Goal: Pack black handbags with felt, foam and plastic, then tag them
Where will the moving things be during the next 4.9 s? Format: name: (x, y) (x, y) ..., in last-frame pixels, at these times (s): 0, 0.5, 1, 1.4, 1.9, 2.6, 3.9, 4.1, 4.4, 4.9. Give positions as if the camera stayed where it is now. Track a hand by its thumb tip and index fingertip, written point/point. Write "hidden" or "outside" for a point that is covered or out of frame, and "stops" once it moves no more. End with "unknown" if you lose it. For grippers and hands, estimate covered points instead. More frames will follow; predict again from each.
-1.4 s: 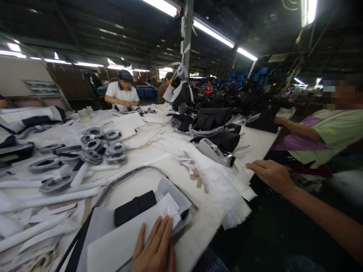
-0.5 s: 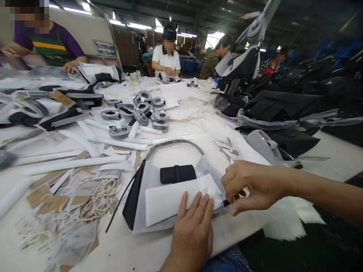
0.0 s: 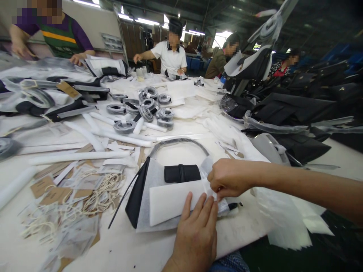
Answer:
black handbag wrapped in white felt and foam: (178, 192) (178, 192) (178, 192) (178, 192) (178, 192) (178, 192) (189, 180) (188, 180) (185, 180) (188, 172)
left hand: (213, 221)/(220, 201) (217, 224)/(222, 203) (218, 224)/(221, 205) (219, 221)/(219, 204) (219, 223)/(220, 205) (206, 220)/(219, 203) (163, 206)/(177, 195) (163, 207)/(176, 195) (170, 215)/(177, 193) (164, 198)/(177, 185)
right hand: (220, 199)/(223, 194) (216, 195)/(218, 191) (212, 193)/(215, 186) (208, 192)/(208, 176) (204, 174)/(198, 158) (201, 180)/(191, 166) (224, 219)/(214, 209) (198, 235)/(189, 226) (191, 255)/(190, 238) (253, 209)/(241, 199)

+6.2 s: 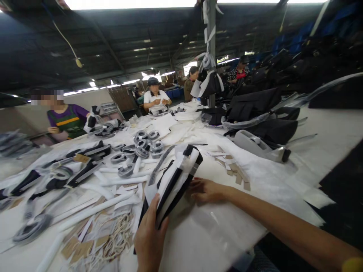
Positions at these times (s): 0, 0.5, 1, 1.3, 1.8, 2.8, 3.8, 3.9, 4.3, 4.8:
black handbag wrapped in white felt and foam: (172, 181) (180, 175) (197, 180) (200, 184) (202, 196) (212, 199) (213, 195) stops
translucent white felt strip: (218, 219) (209, 232) (202, 241) (195, 249) (179, 183) (185, 192) (222, 255) (223, 257) (222, 263) (221, 255)
left hand: (160, 214)/(156, 196) (167, 207)/(168, 192) (182, 211)/(187, 196) (186, 216)/(191, 202) (198, 225)/(202, 211) (208, 230)/(211, 213) (203, 233)/(201, 219) (201, 234)/(201, 219) (202, 235)/(203, 222) (199, 234)/(204, 220)
right hand: (192, 196)/(186, 191) (183, 198)/(175, 192) unknown

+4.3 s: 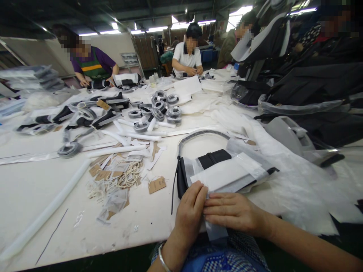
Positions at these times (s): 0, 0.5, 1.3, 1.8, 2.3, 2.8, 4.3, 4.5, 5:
right hand: (220, 221)/(207, 220) (232, 206)/(219, 198) (215, 198)/(209, 195) (222, 202)/(212, 200) (194, 166)/(194, 164) (217, 179)/(207, 171) (214, 231)/(208, 204) (213, 229)/(207, 203) (211, 232)/(216, 213)

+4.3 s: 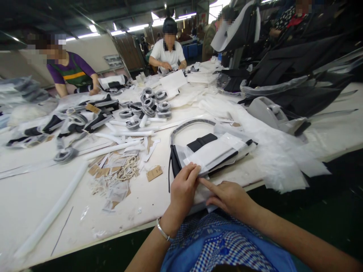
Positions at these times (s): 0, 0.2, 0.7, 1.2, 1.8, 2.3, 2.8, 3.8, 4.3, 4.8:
translucent white felt strip: (203, 195) (202, 195) (203, 193) (205, 194) (207, 196) (209, 201) (205, 181) (193, 165) (194, 165) (195, 166)
left hand: (198, 176)/(200, 167) (198, 176)/(200, 167) (195, 176)/(200, 167) (195, 176)/(201, 166) (195, 176)/(201, 167) (196, 176)/(201, 168) (198, 177)/(201, 168) (189, 181)/(193, 166) (188, 183)/(194, 170) (199, 182)/(197, 168)
right hand: (208, 202)/(200, 180) (207, 202)/(199, 179) (204, 200)/(208, 186) (209, 213)/(205, 194) (220, 208)/(207, 203) (224, 218)/(211, 212) (209, 178)/(200, 187) (194, 160)/(196, 163) (194, 162)/(194, 163) (194, 158)/(193, 157)

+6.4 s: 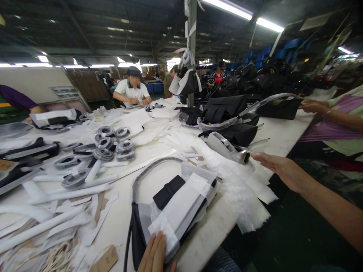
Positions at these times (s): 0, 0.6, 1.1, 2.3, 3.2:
right hand: (260, 153)/(253, 157) (251, 160)/(252, 165) (274, 176)/(256, 177) (161, 229)/(163, 223) (148, 209)/(154, 196)

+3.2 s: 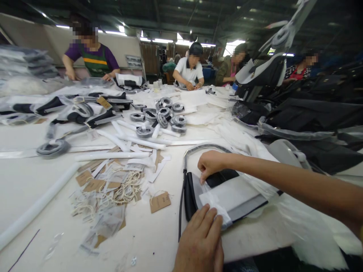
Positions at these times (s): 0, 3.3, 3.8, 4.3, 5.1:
black handbag wrapped in white felt and foam: (228, 193) (192, 169) (218, 178) (238, 185) (252, 188)
coiled black strap in plastic wrap: hidden (190, 118) (202, 128) (237, 159) (282, 158)
left hand: (214, 238)/(223, 217) (194, 129)/(193, 124) unknown

